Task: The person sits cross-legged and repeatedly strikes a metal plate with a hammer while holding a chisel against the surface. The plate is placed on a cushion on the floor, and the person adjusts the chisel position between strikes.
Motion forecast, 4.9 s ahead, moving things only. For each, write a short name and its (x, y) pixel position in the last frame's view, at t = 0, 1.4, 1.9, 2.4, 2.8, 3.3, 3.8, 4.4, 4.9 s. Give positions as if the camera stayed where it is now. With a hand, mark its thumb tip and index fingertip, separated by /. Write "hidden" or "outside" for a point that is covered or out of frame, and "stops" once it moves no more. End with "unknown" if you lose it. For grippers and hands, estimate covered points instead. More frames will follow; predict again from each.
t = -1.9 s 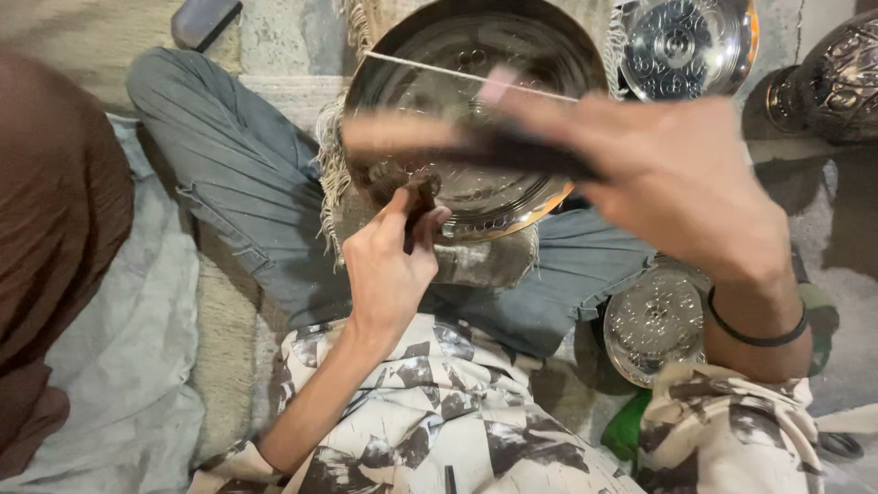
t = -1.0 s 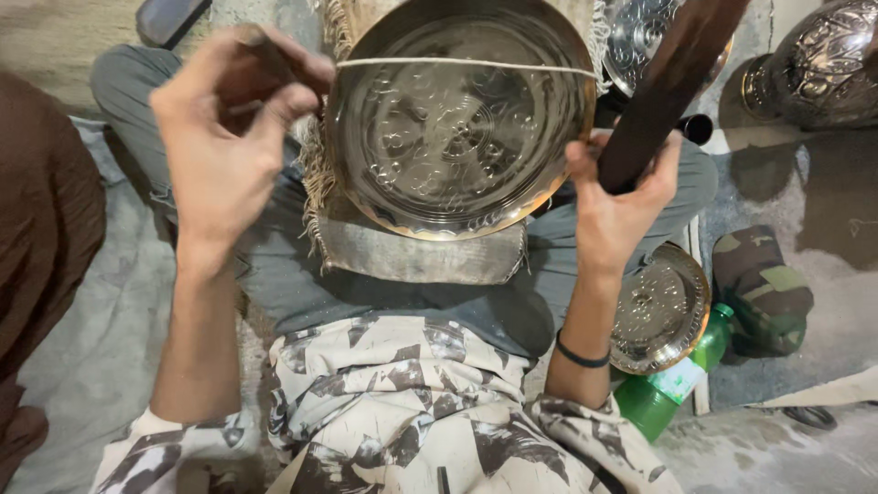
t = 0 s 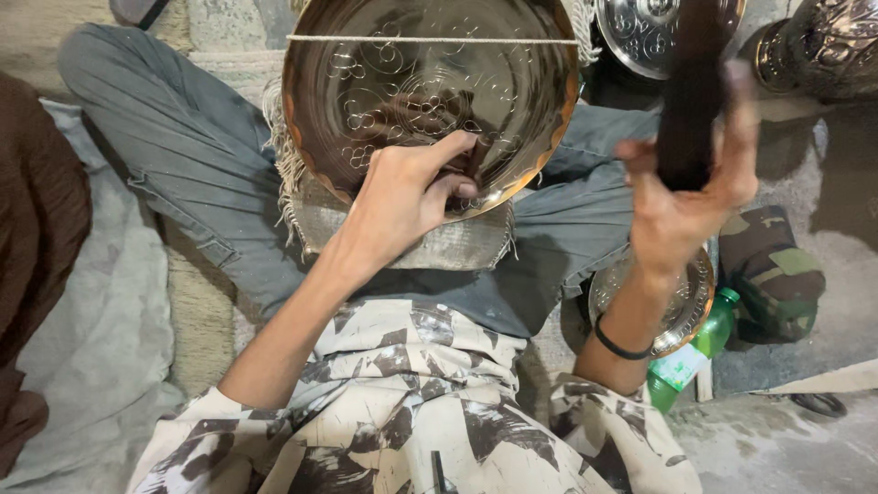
flat wooden mallet: (690, 89) (553, 177) (607, 185) (512, 150) (510, 100) (470, 136) (511, 147) (615, 165) (604, 156)
small metal chisel: (471, 162) (488, 186) (499, 190) (469, 170) (458, 164) (434, 170) (474, 175) (493, 205) (487, 185)
left hand: (458, 180)/(475, 141) (445, 200)/(492, 177) (450, 205)/(498, 175) (443, 191)/(478, 157) (435, 185)/(457, 149) (424, 188)/(435, 159) (456, 191)/(479, 160) (435, 211)/(494, 189) (447, 201)/(495, 172)
right hand: (631, 146)/(724, 83) (557, 229)/(604, 183) (573, 207)/(635, 167) (551, 186)/(575, 116) (551, 162)/(546, 97) (559, 169)/(515, 92) (553, 187)/(578, 106) (547, 229)/(615, 172) (575, 204)/(658, 161)

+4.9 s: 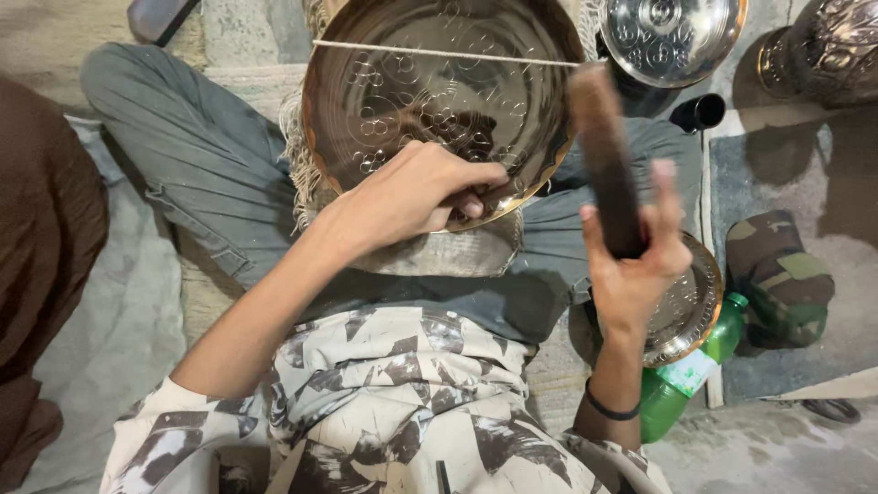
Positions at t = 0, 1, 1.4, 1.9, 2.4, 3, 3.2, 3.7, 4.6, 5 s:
flat wooden mallet: (608, 162) (492, 145) (454, 144) (598, 98) (613, 130) (615, 163) (593, 184) (534, 218) (500, 150) (533, 76)
small metal chisel: (491, 192) (446, 176) (416, 188) (431, 177) (459, 174) (488, 201) (490, 206) (486, 203) (456, 181) (435, 167)
left hand: (452, 208)/(499, 179) (425, 196)/(446, 159) (417, 201)/(419, 168) (431, 197)/(443, 156) (447, 194)/(462, 163) (439, 211)/(495, 185) (441, 217)/(490, 195) (439, 213)/(492, 194) (429, 199)/(462, 162) (417, 196)/(436, 165)
right hand: (579, 210)/(662, 166) (557, 177)/(535, 90) (561, 154)/(471, 94) (558, 182)/(635, 96) (598, 198)/(688, 138) (548, 242)/(612, 178) (546, 250)/(599, 197) (535, 261)/(583, 208) (553, 189)/(563, 140) (550, 162)/(523, 81)

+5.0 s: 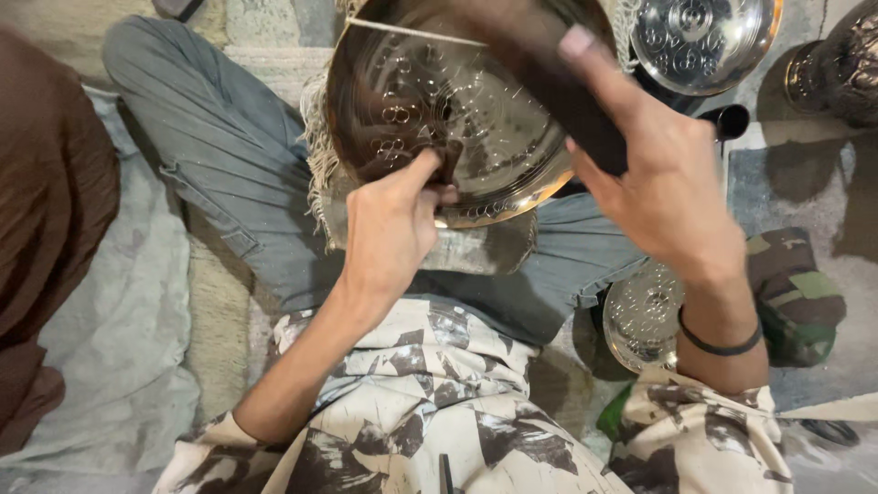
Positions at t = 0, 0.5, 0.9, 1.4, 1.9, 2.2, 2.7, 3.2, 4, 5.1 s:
flat wooden mallet: (551, 75) (622, 116) (609, 178) (622, 210) (685, 203) (621, 185) (620, 135) (500, 82) (647, 118) (683, 130)
small metal chisel: (446, 162) (470, 170) (493, 192) (495, 214) (498, 204) (495, 203) (464, 171) (425, 161) (291, 65) (483, 168)
left hand: (426, 190)/(447, 160) (450, 191)/(471, 169) (448, 202)/(495, 184) (447, 218)/(491, 201) (441, 211)/(505, 189) (437, 209)/(499, 189) (426, 187)/(468, 153) (406, 196)/(415, 147) (312, 100)/(309, 67) (463, 187)/(488, 155)
right hand: (562, 164)/(541, 81) (562, 193)/(604, 114) (556, 247)/(637, 187) (540, 263)/(609, 215) (571, 247)/(669, 225) (540, 240)/(620, 182) (567, 203)/(619, 120) (552, 169)/(509, 86) (558, 183)/(617, 157) (590, 200)/(654, 155)

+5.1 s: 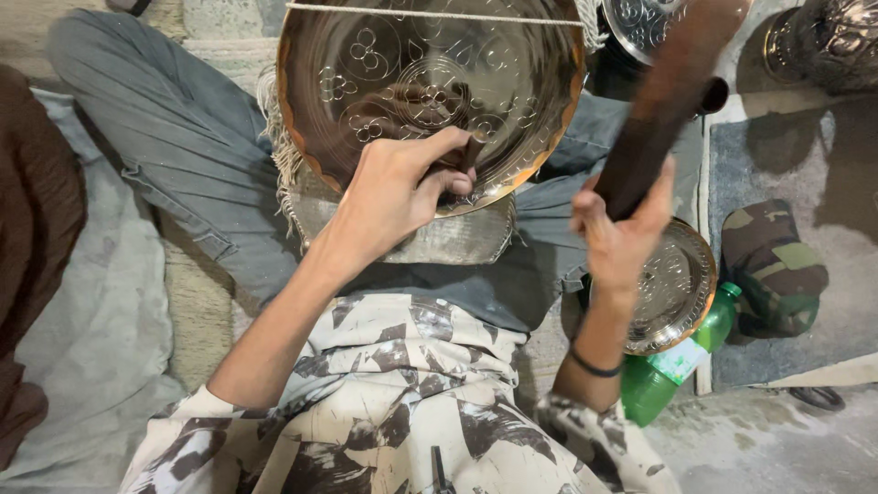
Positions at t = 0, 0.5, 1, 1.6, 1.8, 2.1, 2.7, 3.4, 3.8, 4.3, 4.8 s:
flat wooden mallet: (665, 107) (581, 104) (554, 181) (686, 135) (541, 165) (620, 106) (469, 127) (550, 159) (712, 164) (636, 170) (585, 166)
small metal chisel: (468, 155) (481, 163) (500, 192) (497, 184) (496, 185) (481, 161) (442, 162) (490, 179) (495, 192) (496, 183) (494, 199)
left hand: (449, 175)/(472, 142) (463, 184)/(480, 156) (445, 206)/(498, 186) (453, 198)/(499, 163) (455, 198)/(500, 163) (437, 186)/(475, 144) (422, 186)/(436, 145) (459, 193)/(490, 161) (443, 202)/(496, 175) (457, 199)/(504, 173) (434, 212)/(500, 182)
right hand: (576, 182)/(638, 134) (570, 170)/(590, 115) (563, 219)/(619, 170) (593, 197)/(702, 159) (567, 196)/(664, 140) (566, 170)/(582, 102) (564, 143)/(502, 71) (576, 202)/(621, 132) (582, 217)/(685, 181) (572, 238)/(645, 184) (565, 228)/(619, 196)

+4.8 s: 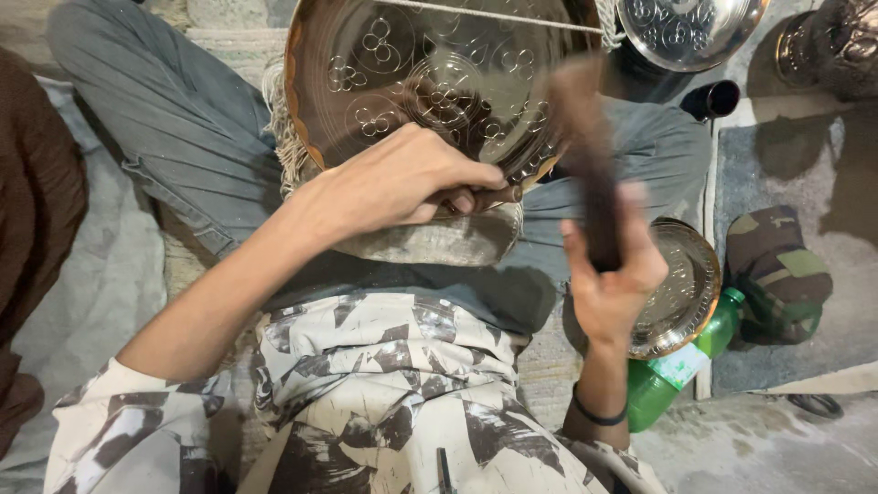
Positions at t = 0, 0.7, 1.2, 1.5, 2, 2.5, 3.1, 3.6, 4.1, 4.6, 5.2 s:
flat wooden mallet: (590, 165) (514, 134) (480, 107) (686, 75) (667, 42) (670, 34) (683, 122) (692, 70) (551, 137) (584, 163) (613, 129)
small metal chisel: (497, 196) (446, 157) (401, 182) (316, 148) (431, 137) (456, 145) (483, 141) (486, 141) (507, 163) (514, 171) (505, 155)
left hand: (436, 207)/(503, 178) (423, 178)/(447, 147) (420, 179)/(408, 155) (358, 161)/(345, 139) (439, 172)/(440, 140) (462, 180)/(462, 135) (484, 168)/(490, 128) (459, 172)/(490, 132) (479, 177)/(511, 146) (483, 190)/(511, 167) (479, 172)/(505, 142)
right hand: (567, 227)/(623, 195) (567, 171)/(574, 94) (580, 144)/(533, 58) (599, 148)/(655, 107) (583, 97)/(648, 52) (592, 112)/(648, 67) (584, 183)/(630, 153) (586, 132)/(673, 38) (595, 180)/(621, 120) (592, 217)/(630, 156) (608, 181)/(690, 118)

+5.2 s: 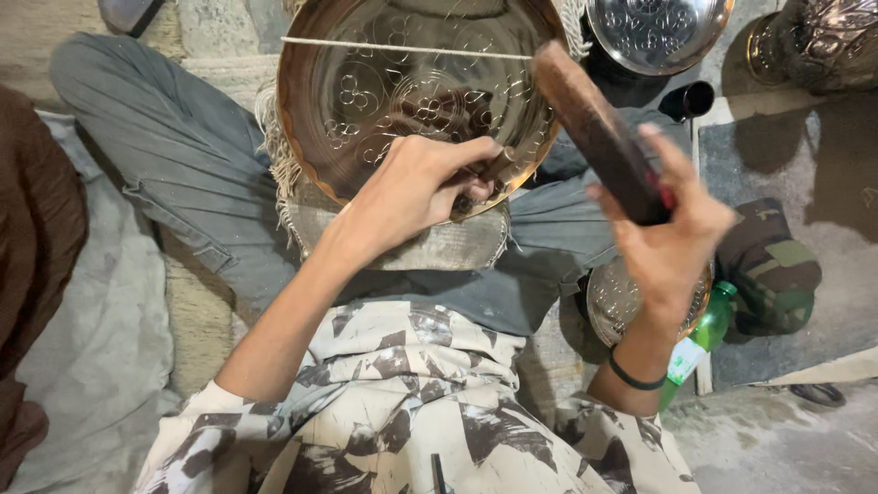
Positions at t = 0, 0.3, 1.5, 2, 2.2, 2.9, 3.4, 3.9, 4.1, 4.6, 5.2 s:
flat wooden mallet: (601, 134) (602, 153) (522, 129) (563, 145) (546, 171) (735, 123) (569, 92) (530, 87) (525, 69) (628, 92) (582, 195)
small metal chisel: (497, 165) (498, 169) (463, 165) (492, 187) (497, 191) (495, 179) (467, 170) (438, 166) (438, 164) (463, 168) (491, 203)
left hand: (472, 183)/(496, 152) (460, 187)/(494, 153) (449, 184)/(465, 155) (465, 202)/(493, 173) (449, 206)/(488, 185) (464, 198)/(493, 170) (437, 194)/(469, 157) (422, 192)/(437, 152) (422, 191)/(434, 155) (448, 189)/(463, 159) (441, 210)/(485, 191)
right hand: (600, 185)/(674, 119) (587, 172)/(645, 122) (581, 166)/(574, 75) (569, 194)/(630, 108) (575, 208)/(619, 143) (567, 188)/(635, 133) (568, 164)/(570, 90) (559, 154)/(529, 62) (558, 173)/(519, 78) (569, 183)/(591, 102) (549, 221)/(632, 179)

